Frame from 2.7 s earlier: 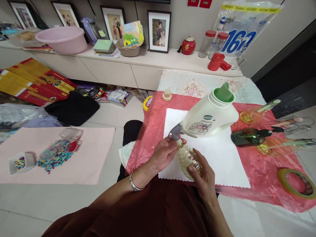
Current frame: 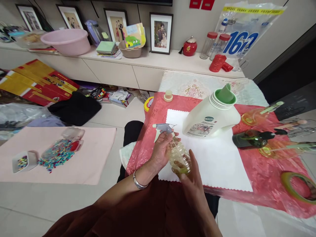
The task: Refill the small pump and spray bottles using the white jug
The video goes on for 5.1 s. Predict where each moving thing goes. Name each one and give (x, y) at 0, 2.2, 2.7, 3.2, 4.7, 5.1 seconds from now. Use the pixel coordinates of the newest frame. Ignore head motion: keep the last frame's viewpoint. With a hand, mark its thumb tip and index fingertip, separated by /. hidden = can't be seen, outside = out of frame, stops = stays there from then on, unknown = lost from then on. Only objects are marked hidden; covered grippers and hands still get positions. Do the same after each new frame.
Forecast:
clear ribbed spray bottle with grey trigger: (178, 157) (180, 87) stops
dark green pump bottle: (247, 140) (247, 140) (247, 140) (251, 139) (189, 177) (190, 172)
black pump head with tube: (272, 134) (272, 134) (272, 134) (275, 132) (197, 159) (196, 150)
left hand: (174, 134)/(173, 132) (182, 82)/(181, 78) (178, 87)/(176, 76) (164, 130)/(163, 123) (194, 170)/(201, 165) (198, 167)/(199, 155)

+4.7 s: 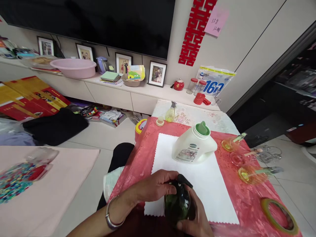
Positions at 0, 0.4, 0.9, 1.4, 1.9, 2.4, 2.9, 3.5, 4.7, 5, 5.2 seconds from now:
dark green pump bottle: (177, 203) (178, 198) (179, 192) (178, 193) (189, 194) (231, 153) (231, 138) (224, 129) (221, 126) stops
black pump head with tube: (183, 181) (182, 173) (178, 171) (179, 172) (162, 148) (163, 161) stops
left hand: (181, 194)/(188, 190) (185, 191)/(187, 179) (189, 193)/(183, 177) (184, 190)/(183, 179) (163, 153)/(164, 148) (164, 165)/(163, 160) stops
right hand: (181, 225)/(179, 181) (179, 213)/(181, 176) (174, 203)/(183, 176) (175, 205)/(183, 177) (185, 202)/(196, 180) (220, 160)/(238, 141) (222, 146)/(238, 125) (225, 138)/(230, 115) (228, 135)/(226, 116) stops

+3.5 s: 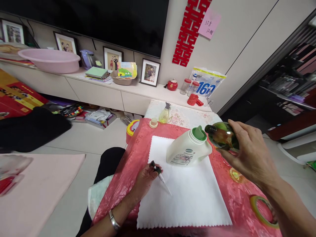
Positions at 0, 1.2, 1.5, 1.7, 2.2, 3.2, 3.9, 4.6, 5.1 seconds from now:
dark green pump bottle: (224, 136) (220, 132) (221, 132) (220, 132) (220, 132) (219, 131) (219, 130) (219, 128) (222, 124)
right hand: (222, 144)/(227, 120) (225, 141)/(222, 120) (225, 140)/(223, 120) (226, 140)/(222, 120) (227, 140)/(222, 121) (226, 137)/(220, 121) (228, 134)/(217, 120) (228, 132)/(216, 120) (227, 128)/(215, 119)

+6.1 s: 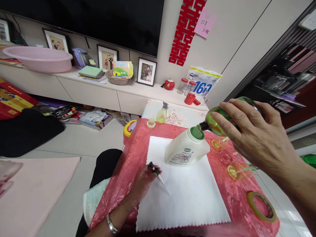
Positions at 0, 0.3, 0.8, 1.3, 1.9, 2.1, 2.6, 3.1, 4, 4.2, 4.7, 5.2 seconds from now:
dark green pump bottle: (227, 118) (227, 117) (225, 128) (202, 197) (183, 200) (180, 202) (176, 202) (177, 204) (175, 202) (174, 202) (173, 203) (172, 204)
black pump head with tube: (155, 170) (155, 170) (154, 171) (151, 164) (150, 166) (156, 171) (163, 178) (165, 181) (165, 179) (164, 178) stops
left hand: (157, 173)/(156, 167) (157, 173)/(156, 168) (157, 173)/(156, 167) (154, 165)/(153, 163) (155, 170)/(151, 163) (161, 176)/(157, 167) (167, 186)/(165, 175) (169, 190)/(168, 178) (167, 187)/(168, 175) stops
right hand: (229, 124)/(213, 116) (229, 123)/(214, 115) (229, 134)/(226, 117) (197, 207)/(204, 178) (180, 209)/(189, 181) (176, 211)/(185, 183) (170, 212)/(181, 182) (171, 214)/(183, 184) (169, 212)/(180, 183) (168, 211)/(180, 183) (168, 213)/(179, 183) (167, 215)/(177, 184)

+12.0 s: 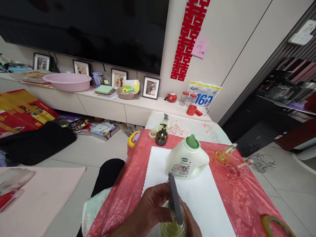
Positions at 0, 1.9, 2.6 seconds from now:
clear yellowish ribbed spray bottle: (173, 223) (235, 184) (221, 145)
grey trigger spray head with tube: (174, 196) (150, 176) (151, 176)
left hand: (177, 221)/(177, 198) (151, 184)/(154, 176) (152, 184)/(155, 176)

